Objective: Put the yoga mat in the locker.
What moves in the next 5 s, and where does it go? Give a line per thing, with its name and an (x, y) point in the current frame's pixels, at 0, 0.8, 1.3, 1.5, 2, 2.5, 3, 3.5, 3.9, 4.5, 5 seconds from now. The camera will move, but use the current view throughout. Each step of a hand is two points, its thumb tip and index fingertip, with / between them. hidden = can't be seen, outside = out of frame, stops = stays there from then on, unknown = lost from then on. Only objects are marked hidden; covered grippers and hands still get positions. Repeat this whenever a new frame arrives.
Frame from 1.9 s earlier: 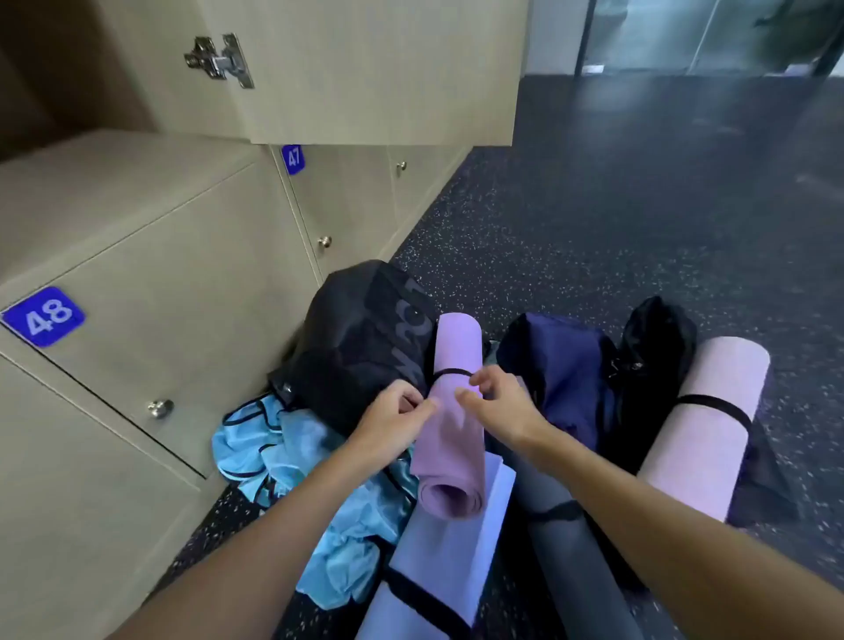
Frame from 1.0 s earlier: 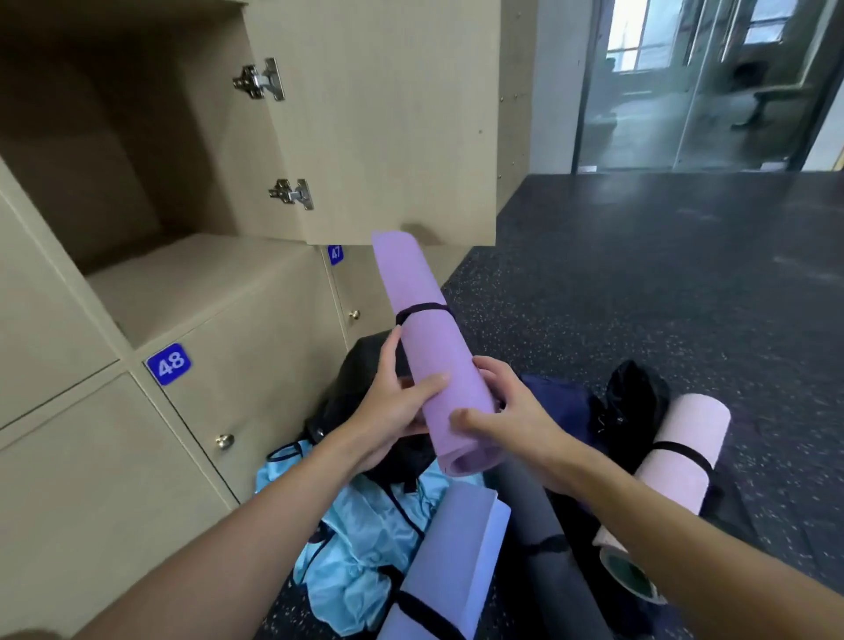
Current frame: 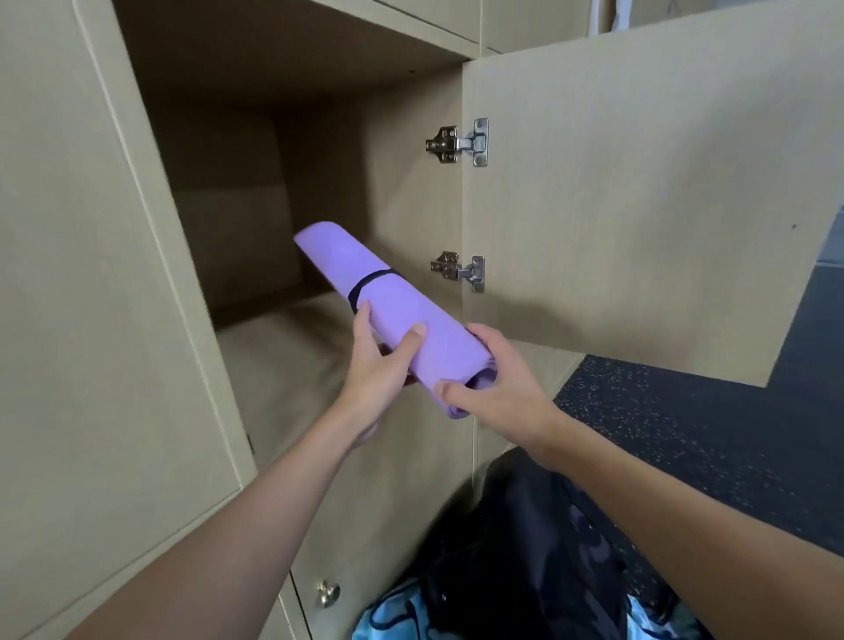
rolled purple yoga mat: (388, 303) (366, 299) (350, 292) (345, 288) (334, 285) (343, 285) stops
rolled dark gray yoga mat: outside outside outside outside outside outside outside outside outside outside (550, 515)
left hand: (421, 325)/(369, 298) (405, 378)/(393, 352) (408, 377)/(395, 349) (409, 375)/(395, 348) (409, 376)/(396, 347) (407, 378)/(394, 354) (571, 577)/(567, 530) outside/(619, 617) outside/(624, 608) (760, 609)/(736, 447) (491, 364)/(407, 252)
right hand: (439, 390)/(457, 333) (410, 335)/(412, 295) (400, 321)/(395, 293) (394, 317)/(388, 291) (382, 314)/(385, 286) (404, 346)/(415, 320) (631, 588)/(636, 556) outside outside (742, 631)/(811, 536) (561, 599)/(586, 432)

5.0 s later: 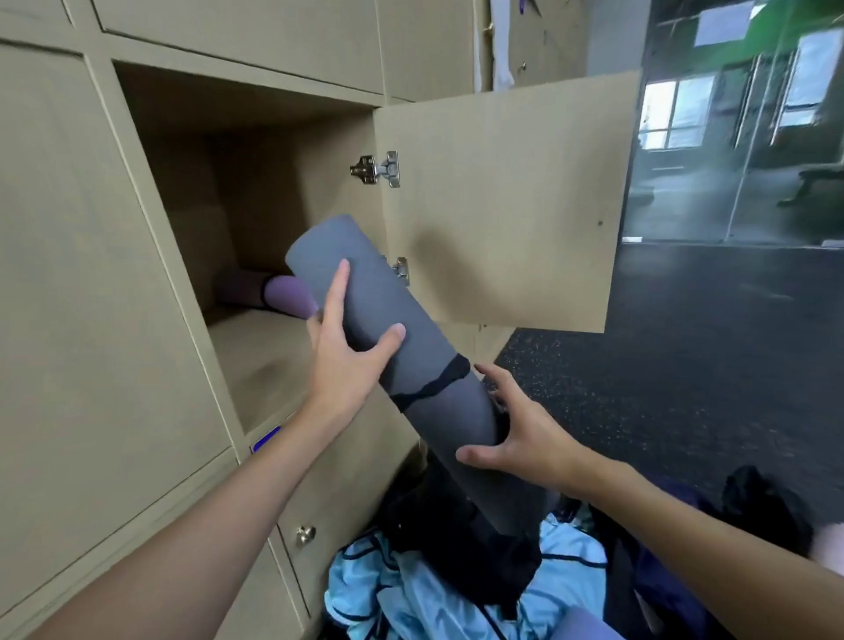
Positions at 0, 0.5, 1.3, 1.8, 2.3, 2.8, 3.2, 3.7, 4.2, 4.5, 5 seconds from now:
rolled dark gray yoga mat: (422, 373) (356, 331) (303, 305) (307, 295) (295, 291) (286, 291) (284, 291) (280, 290) (316, 322) stops
rolled blue yoga mat: (584, 627) (584, 627) (584, 627) (584, 627) (584, 627) (584, 627) (584, 627) (584, 627) (584, 627) (584, 627) outside
left hand: (403, 323)/(344, 258) (373, 330)/(316, 294) (349, 332)/(314, 308) (337, 324)/(319, 302) (319, 311)/(300, 293) (308, 308)/(287, 291) (301, 305)/(285, 292) (317, 310)/(291, 293) (446, 408)/(444, 403) (518, 569)/(513, 557) outside/(547, 594)
right hand: (456, 455)/(468, 361) (415, 416)/(413, 350) (332, 313)/(335, 318) (358, 317)/(355, 331) (345, 346)/(345, 324) (345, 344)/(345, 323) (344, 345)/(345, 324) (345, 342)/(348, 323) (486, 450)/(491, 433) (550, 578)/(567, 552) (580, 611)/(587, 592)

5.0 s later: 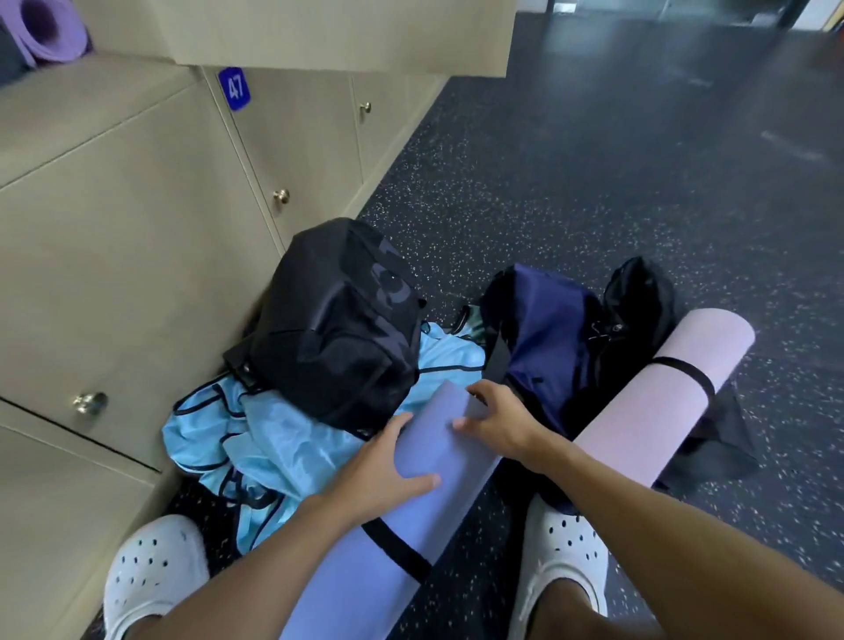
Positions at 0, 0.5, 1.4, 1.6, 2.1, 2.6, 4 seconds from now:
rolled blue yoga mat: (393, 534) (356, 400) outside outside outside outside outside
left hand: (442, 482)/(417, 411) (400, 318)/(317, 215) outside outside outside outside outside
right hand: (449, 422)/(459, 402) (417, 234)/(471, 141) (43, 155)/(72, 35) (6, 95)/(22, 39) outside outside (8, 153)/outside

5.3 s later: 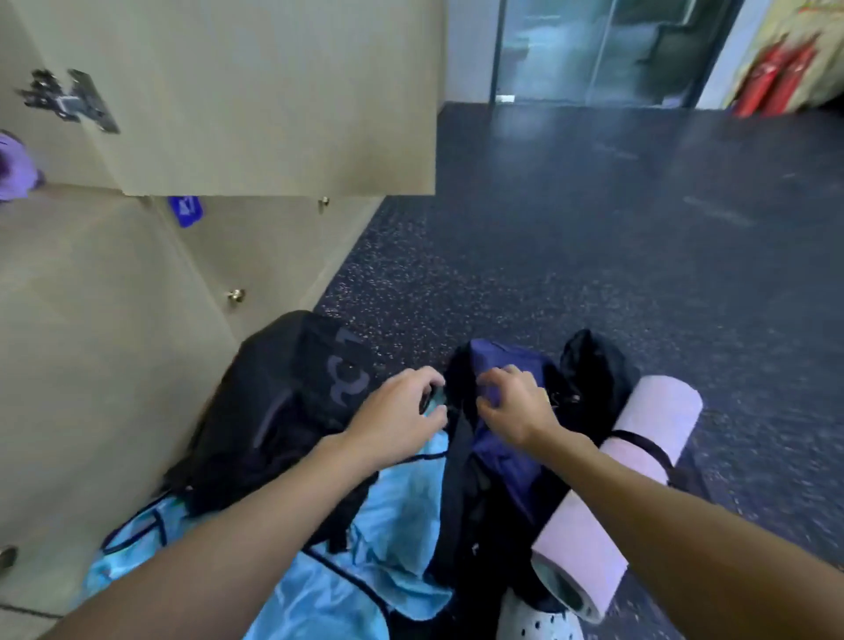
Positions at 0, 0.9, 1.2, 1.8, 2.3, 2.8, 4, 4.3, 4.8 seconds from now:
rolled pink yoga mat: (625, 482) (614, 492) (572, 456) (158, 316) outside outside outside outside outside
left hand: (441, 409)/(441, 387) (576, 513)/(559, 462) (541, 448)/(525, 409) (142, 266)/outside outside outside outside outside outside
right hand: (478, 401)/(477, 385) (587, 478)/(647, 446) (545, 455)/(596, 391) (208, 409)/(221, 259) outside outside outside outside outside

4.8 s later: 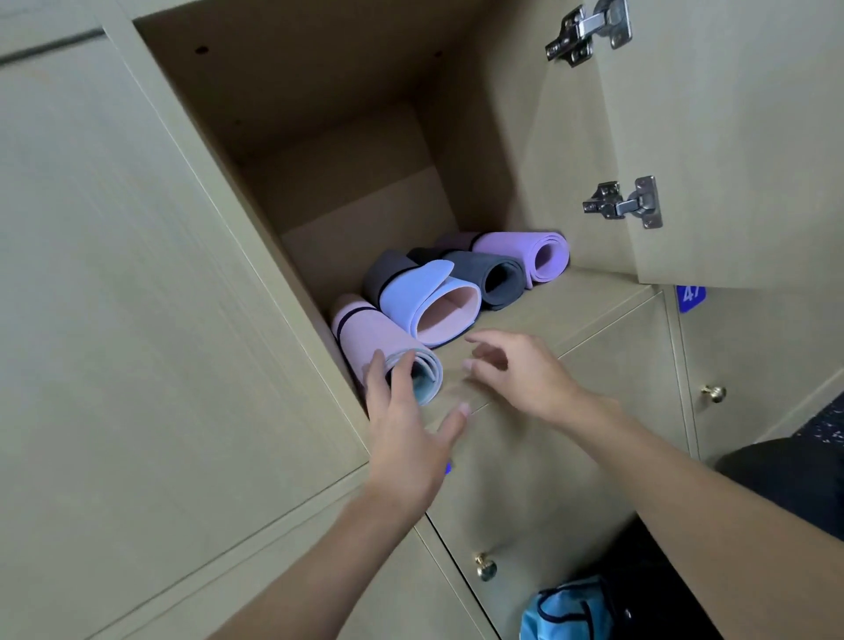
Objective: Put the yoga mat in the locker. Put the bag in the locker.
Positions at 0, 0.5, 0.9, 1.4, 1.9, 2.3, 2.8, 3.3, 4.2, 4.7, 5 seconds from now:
black duffel bag with gray lettering: (765, 515) (765, 515) (765, 515) (765, 515) (765, 515) (765, 515) outside outside outside outside outside
left hand: (460, 398)/(421, 351) (444, 446)/(420, 414) (445, 444)/(427, 416) (438, 447)/(428, 416) (451, 444)/(439, 427) (663, 548)/(647, 538) outside/(726, 531) outside outside outside outside
right hand: (461, 364)/(461, 336) (411, 357)/(410, 344) (394, 351)/(399, 340) (388, 344)/(425, 344) (454, 386)/(470, 397) (772, 569)/(778, 584) outside outside outside outside outside

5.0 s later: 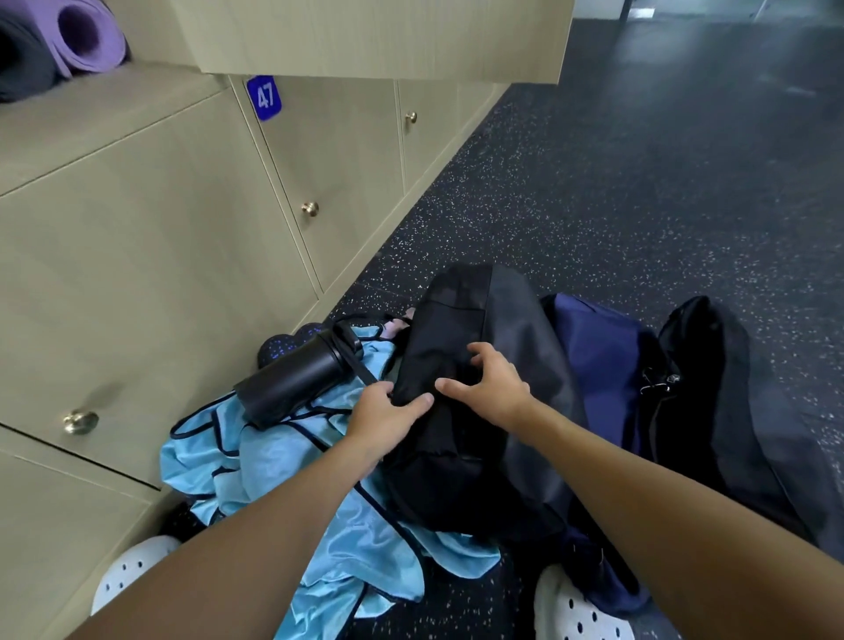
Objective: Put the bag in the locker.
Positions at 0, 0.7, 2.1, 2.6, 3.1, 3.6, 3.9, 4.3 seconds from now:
black duffel bag with gray lettering: (477, 402) (372, 413) (359, 505) (366, 526) (367, 535) (354, 517) (256, 405) (38, 92)
left hand: (437, 394)/(411, 394) (324, 319)/(360, 293) (320, 478)/(296, 404) (319, 490)/(297, 427) (324, 498)/(305, 435) (301, 473)/(303, 435) (160, 324)/(173, 278) outside
right hand: (435, 378)/(469, 345) (425, 310)/(423, 235) (390, 444)/(411, 403) (398, 456)/(405, 400) (400, 461)/(413, 427) (396, 442)/(414, 425) (330, 323)/(361, 296) outside

